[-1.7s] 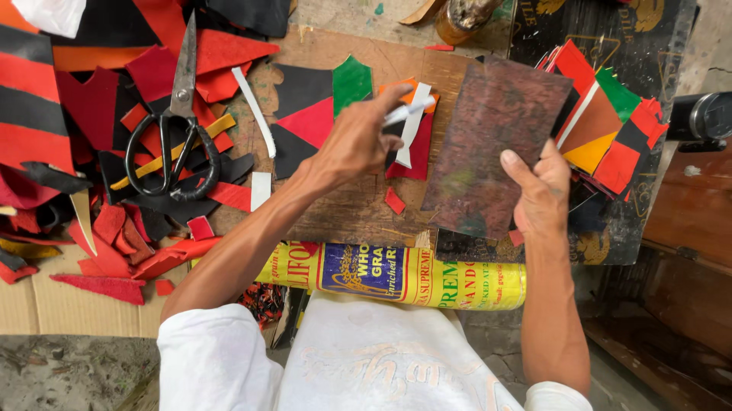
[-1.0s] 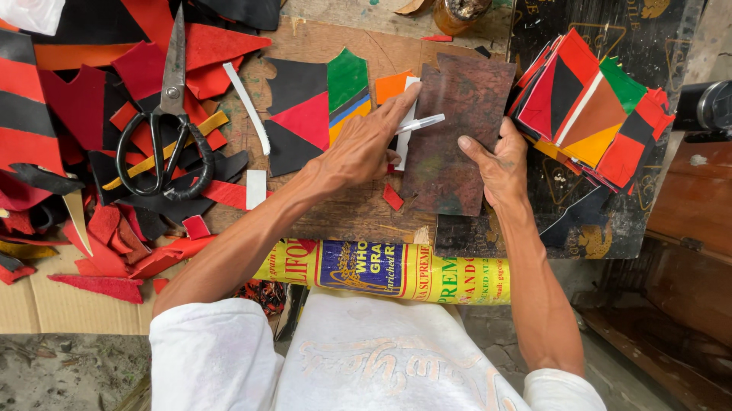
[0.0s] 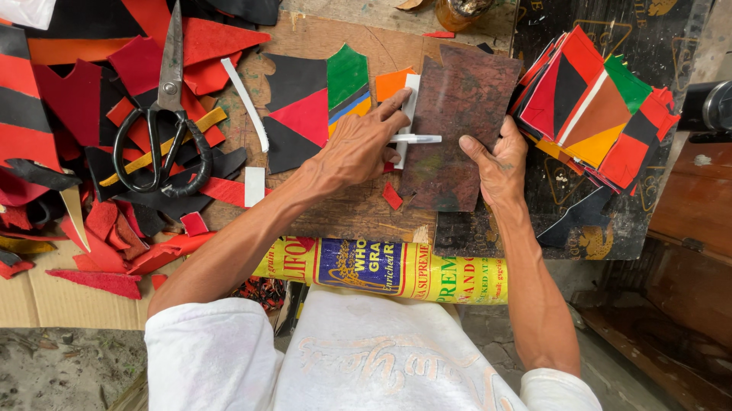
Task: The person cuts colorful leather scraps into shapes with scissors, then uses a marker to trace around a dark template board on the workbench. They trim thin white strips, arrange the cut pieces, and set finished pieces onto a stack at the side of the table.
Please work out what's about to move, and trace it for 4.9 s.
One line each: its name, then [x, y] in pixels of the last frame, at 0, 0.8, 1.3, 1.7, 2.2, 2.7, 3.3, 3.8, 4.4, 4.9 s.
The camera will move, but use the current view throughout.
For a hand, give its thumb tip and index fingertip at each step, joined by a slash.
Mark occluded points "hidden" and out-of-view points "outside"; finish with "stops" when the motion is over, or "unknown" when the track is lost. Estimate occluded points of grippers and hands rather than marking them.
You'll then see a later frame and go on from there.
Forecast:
white marker pen: [415, 138] [413, 150] [414, 149] [417, 149] [419, 149] [421, 154] [421, 156] [423, 153] [396, 65] [391, 122]
left hand: [379, 159]/[400, 125] [385, 150]/[410, 126] [374, 153]/[409, 127] [395, 157]/[411, 127] [400, 160]/[412, 127] [396, 159]/[405, 130] [398, 159]/[404, 131] [396, 157]/[404, 132] [384, 101]/[389, 74] [396, 115]/[414, 91]
right hand: [460, 139]/[479, 105] [456, 136]/[473, 114] [454, 136]/[473, 121] [455, 136]/[473, 123] [454, 135]/[474, 125] [453, 136]/[472, 123] [454, 136]/[473, 122] [432, 160]/[438, 100] [408, 174]/[425, 83] [405, 178]/[424, 83]

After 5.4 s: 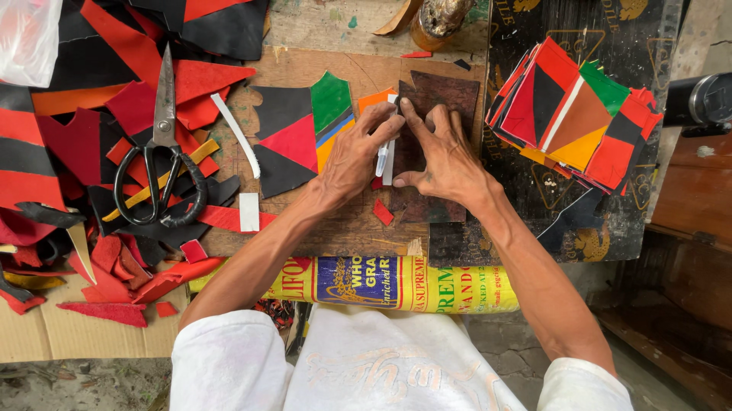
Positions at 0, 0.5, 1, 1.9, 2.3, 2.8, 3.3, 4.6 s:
dark brown template board: [436, 146] [438, 145] [439, 145] [439, 145] [437, 144] [437, 143] [494, 141] [461, 168]
white marker pen: [383, 151] [385, 198] [383, 228] [370, 227] [256, 63] [280, 34] stops
large black-handled scissors: [162, 147] [162, 147] [162, 147] [162, 147] [162, 147] [162, 147] [162, 147] [177, 131]
wide white leather strip: [390, 142] [390, 142] [390, 142] [390, 142] [390, 142] [393, 136] [404, 101] [145, 149]
left hand: [385, 142]/[401, 117] [385, 189]/[399, 163] [390, 220]/[399, 191] [386, 222]/[382, 210] [285, 97]/[269, 106] [400, 134]/[386, 110] [399, 131]/[391, 112] [184, 182]/[161, 191]
right hand: [396, 190]/[407, 101] [400, 188]/[408, 103] [404, 184]/[407, 101] [398, 189]/[408, 101] [444, 198]/[486, 148] [438, 206]/[492, 155] [512, 200]/[515, 193] [404, 230]/[410, 207]

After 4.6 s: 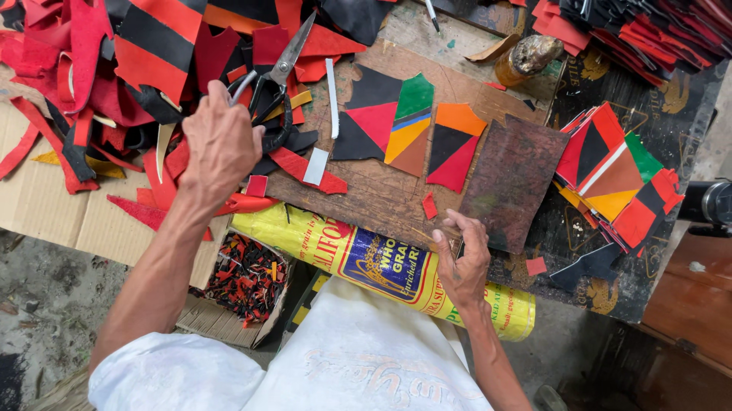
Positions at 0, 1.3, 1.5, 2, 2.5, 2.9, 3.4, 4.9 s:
large black-handled scissors: [274, 82] [484, 200] [498, 210] [484, 183] [461, 223] [443, 217] [440, 210] [442, 207]
wide white leather strip: [242, 88] [421, 207] [395, 161] [448, 150] [437, 87] [452, 83] [458, 88] [455, 94]
left hand: [252, 132]/[231, 133] [436, 258]/[443, 220] [397, 180]/[413, 166] [432, 181]/[451, 147] [421, 140]/[439, 75] [431, 144]/[454, 72] [436, 146]/[461, 76] [441, 139]/[460, 82]
right hand: [437, 233]/[449, 213] [451, 229]/[447, 216] [459, 235]/[458, 229] [437, 204]/[438, 202] [420, 241]/[436, 244] [415, 242]/[424, 232] [414, 224]/[423, 225] [426, 232]/[427, 238]

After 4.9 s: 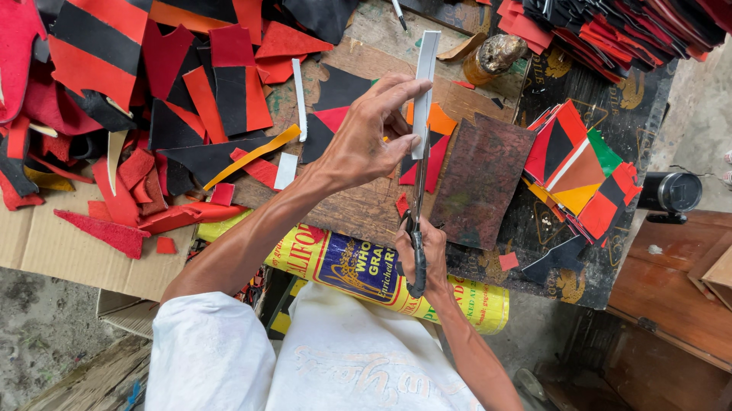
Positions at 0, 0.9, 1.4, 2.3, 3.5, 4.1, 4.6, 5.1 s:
wide white leather strip: [423, 95] [423, 106] [427, 122] [426, 126] [428, 137] [426, 136] [421, 141] [428, 166]
left hand: [412, 140]/[428, 82] [412, 138]/[428, 94] [420, 148]/[433, 106] [420, 151]/[431, 109] [420, 156]/[431, 115] [417, 155]/[430, 114] [416, 146]/[428, 118] [419, 167]/[432, 130]

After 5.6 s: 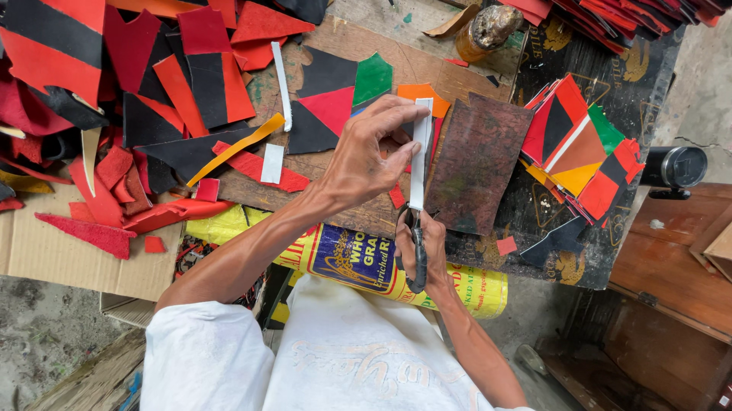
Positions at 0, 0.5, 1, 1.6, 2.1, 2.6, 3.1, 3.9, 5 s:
large black-handled scissors: [415, 205] [415, 204] [410, 205] [419, 204] [419, 204] [424, 206] [485, 177] [500, 176] [500, 176]
wide white leather strip: [420, 153] [419, 152] [416, 151] [424, 174] [422, 173] [424, 175] [360, 116] [379, 116] [387, 121]
short pointed white offcut: hidden hidden hidden hidden hidden hidden [387, 146] [390, 146] [391, 213]
left hand: [412, 147]/[427, 109] [414, 146]/[426, 110] [410, 143]/[419, 110] [418, 170]/[431, 130] [417, 168]/[429, 132] [418, 169]/[436, 133] [354, 121]/[357, 75] [373, 116]/[383, 74] [381, 148]/[384, 109]
right hand: [402, 225]/[401, 231] [400, 223]/[401, 232] [391, 223]/[399, 236] [401, 216]/[401, 223] [404, 222]/[401, 227] [402, 220]/[398, 228] [458, 194]/[501, 181] [397, 154]/[397, 139] [403, 161]/[449, 118]

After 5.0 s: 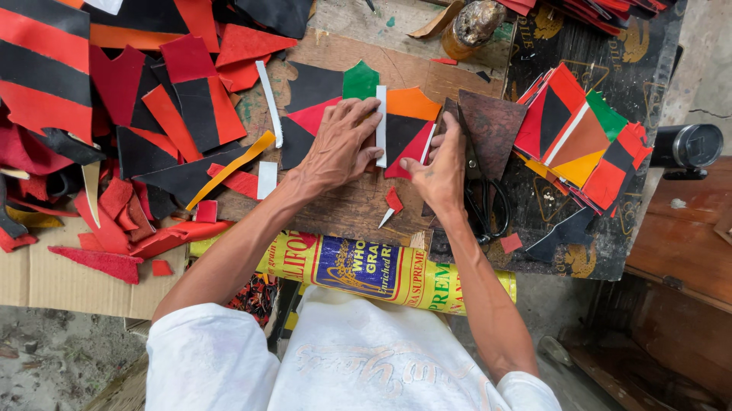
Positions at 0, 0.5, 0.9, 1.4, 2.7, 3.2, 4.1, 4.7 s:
dark brown template board: [483, 155] [483, 155] [483, 155] [483, 155] [483, 155] [483, 155] [483, 155] [468, 166]
large black-handled scissors: [476, 175] [476, 175] [476, 175] [476, 175] [468, 186] [490, 203] [535, 219] [549, 226]
wide white leather strip: [381, 126] [385, 129] [383, 129] [383, 131] [385, 140] stops
thin curved white leather strip: [270, 103] [270, 103] [270, 103] [270, 103] [271, 92] [276, 69] [223, 117] [223, 117]
orange, black and red patchwork piece: [409, 132] [425, 131] [415, 130] [413, 131] [413, 137] stops
long white sliver offcut: [429, 143] [440, 144] [433, 138] [429, 133] [393, 215] stops
left hand: [377, 153]/[377, 114] [384, 170]/[383, 120] [382, 176]/[384, 118] [376, 174]/[385, 123] [287, 113]/[265, 98] [282, 118]/[277, 90] [440, 133]/[460, 82] [456, 119]/[508, 83]
right hand: [401, 164]/[444, 117] [431, 146]/[448, 114] [421, 142]/[440, 109] [418, 145]/[436, 112] [479, 218]/[497, 198] [484, 234]/[510, 227] [497, 255]/[517, 258] [511, 258]/[528, 267]

